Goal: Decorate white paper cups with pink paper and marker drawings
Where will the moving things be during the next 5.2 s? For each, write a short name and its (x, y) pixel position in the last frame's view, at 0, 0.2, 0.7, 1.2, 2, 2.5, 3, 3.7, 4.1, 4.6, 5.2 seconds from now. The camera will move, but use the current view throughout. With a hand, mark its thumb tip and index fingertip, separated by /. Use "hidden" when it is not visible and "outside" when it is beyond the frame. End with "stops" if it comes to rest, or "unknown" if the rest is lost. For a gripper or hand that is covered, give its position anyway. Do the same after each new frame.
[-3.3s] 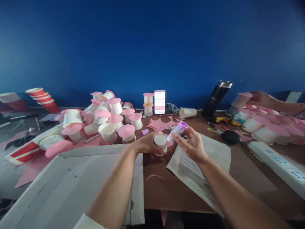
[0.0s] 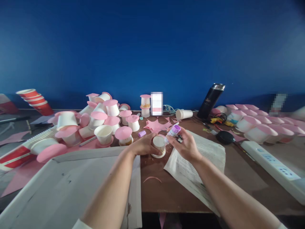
left hand: (161, 155)/(161, 140) (163, 154)/(161, 140) (166, 156)/(162, 141) (165, 156)/(163, 139) (163, 157)/(165, 140) (166, 152)/(161, 138) (166, 154)/(160, 138) (163, 153)/(162, 139) (165, 152)/(162, 142) (163, 154)/(165, 139) (163, 156)/(167, 140)
right hand: (168, 135)/(169, 134) (170, 133)/(171, 131) (171, 132)/(172, 130) (168, 135)/(169, 132) (172, 133)/(173, 131) (171, 131)/(173, 130) (174, 132)/(175, 131) (169, 134)/(170, 131) (167, 137)/(168, 134) (170, 135)/(170, 132) (172, 134)/(172, 131)

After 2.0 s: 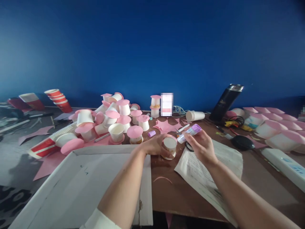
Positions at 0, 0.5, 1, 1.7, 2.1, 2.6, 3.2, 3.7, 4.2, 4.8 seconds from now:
purple glue stick: (190, 133) (189, 133) (190, 133) (187, 133) (184, 136) (187, 134) (190, 133) (190, 133) (190, 134) (175, 133)
right hand: (185, 134)/(185, 132) (183, 133)/(185, 131) (186, 134)/(187, 132) (181, 135)/(182, 133) (180, 138)/(180, 135) (183, 137)/(182, 134) (185, 136)/(184, 133) (184, 135)/(185, 133) (183, 136)/(184, 132) (175, 137)/(173, 131)

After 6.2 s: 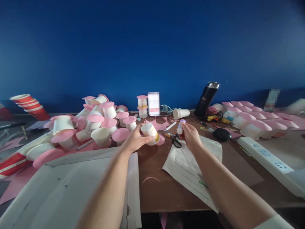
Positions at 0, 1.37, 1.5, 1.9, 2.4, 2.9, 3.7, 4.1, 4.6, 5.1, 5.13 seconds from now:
white paper cup with yellow drawing: (150, 133) (158, 149) stops
purple glue stick: (181, 127) (179, 123) (177, 124) (177, 124) (176, 125) (175, 125) (171, 126) (169, 127) (180, 122) (184, 126) (184, 126)
purple glue stick cap: hidden (154, 123) (151, 122) (157, 125) (158, 127) (159, 129) (156, 128) (156, 130) (168, 120) (174, 124) (174, 124)
left hand: (155, 138)/(150, 127) (156, 127)/(153, 121) (153, 125)/(149, 121) (159, 129)/(152, 124) (162, 131)/(155, 126) (164, 133)/(158, 128) (163, 133)/(159, 130) (162, 134)/(159, 129) (150, 126)/(150, 123) (151, 134)/(150, 137) (151, 134)/(150, 137)
right hand: (179, 119)/(179, 127) (176, 124)/(176, 123) (174, 126)/(177, 124) (173, 126)/(177, 125) (173, 127)/(176, 125) (174, 126)/(175, 124) (172, 126)/(173, 126) (171, 127)/(171, 128) (181, 119)/(180, 123) (168, 131)/(170, 131) (166, 133)/(168, 132)

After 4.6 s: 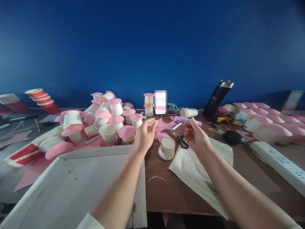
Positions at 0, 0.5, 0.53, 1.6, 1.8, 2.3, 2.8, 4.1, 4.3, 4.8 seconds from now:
purple glue stick: (192, 122) (195, 127) stops
purple glue stick cap: (179, 120) (184, 125) stops
pink paper circle: (163, 137) (163, 137) (163, 137) (169, 137) (168, 140) (168, 144) (169, 145) (166, 142) stops
left hand: (157, 125)/(157, 122) (157, 133)/(156, 136) (158, 133)/(156, 136) (163, 129)/(157, 131) (163, 132)/(158, 134) (165, 136)/(160, 138) (167, 145)/(160, 145) (165, 141)/(157, 142) stops
right hand: (190, 119)/(189, 124) (175, 131)/(177, 131) (173, 133)/(175, 132) (179, 128)/(178, 136) (176, 134)/(181, 142) (173, 137)/(178, 143) (173, 139)/(178, 144) (170, 140)/(173, 143) (171, 140)/(173, 142) (171, 137)/(173, 142)

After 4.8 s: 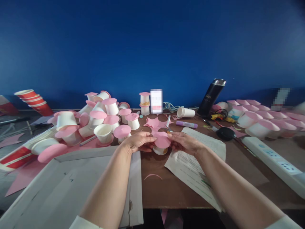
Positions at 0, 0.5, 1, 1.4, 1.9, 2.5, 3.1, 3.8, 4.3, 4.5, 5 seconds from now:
white paper cup with yellow drawing: (161, 151) (161, 151) (161, 151) (161, 151) (161, 151) (161, 151) (161, 151) (158, 148) (160, 140) (155, 135) (153, 134)
pink paper circle: (162, 140) (162, 141) (163, 140) (163, 141) (163, 141) (163, 141) (162, 141) (161, 139) (159, 131) (156, 126) (154, 125)
left hand: (161, 139)/(154, 140) (161, 139)/(155, 139) (159, 139)/(162, 134) (160, 138)/(162, 137) (160, 138)/(162, 138) (152, 135)/(160, 133) (158, 153)/(159, 147) (162, 151)/(164, 145) (160, 142)/(162, 135) (157, 134)/(154, 124) (153, 131)/(149, 120)
right hand: (167, 134)/(169, 140) (163, 132)/(169, 138) (167, 134)/(163, 133) (166, 135)/(162, 135) (166, 135)/(163, 137) (166, 133)/(163, 132) (164, 136)/(160, 135) (155, 148)/(152, 135) (160, 141)/(159, 124) (159, 141)/(160, 122) (153, 148)/(152, 128)

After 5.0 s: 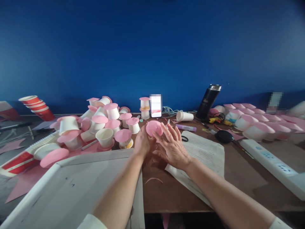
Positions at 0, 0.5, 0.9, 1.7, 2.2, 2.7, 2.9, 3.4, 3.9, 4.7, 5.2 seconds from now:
white paper cup with yellow drawing: (153, 138) (157, 140) (158, 141) (159, 141) (157, 140) (155, 138) (153, 137) (155, 136) (155, 136) (156, 136) (158, 137)
pink paper circle: (154, 128) (158, 132) (160, 133) (161, 134) (158, 130) (156, 129) (154, 127) (156, 127) (156, 127) (157, 128) (160, 129)
left hand: (154, 134)/(149, 124) (152, 139)/(154, 125) (154, 139)/(156, 126) (157, 140)/(157, 131) (158, 139)/(154, 126) (158, 137)/(153, 126) (157, 135)/(152, 127) (157, 136)/(153, 130) (157, 137)/(153, 130) (158, 138)/(153, 129) (158, 140)/(157, 130)
right hand: (154, 152)/(152, 132) (158, 144)/(159, 126) (159, 142)/(161, 126) (160, 141)/(161, 125) (158, 144)/(163, 123) (158, 143)/(161, 124) (158, 144)/(161, 124) (157, 145)/(158, 127) (157, 145)/(156, 129) (161, 141)/(164, 123) (163, 137)/(169, 122)

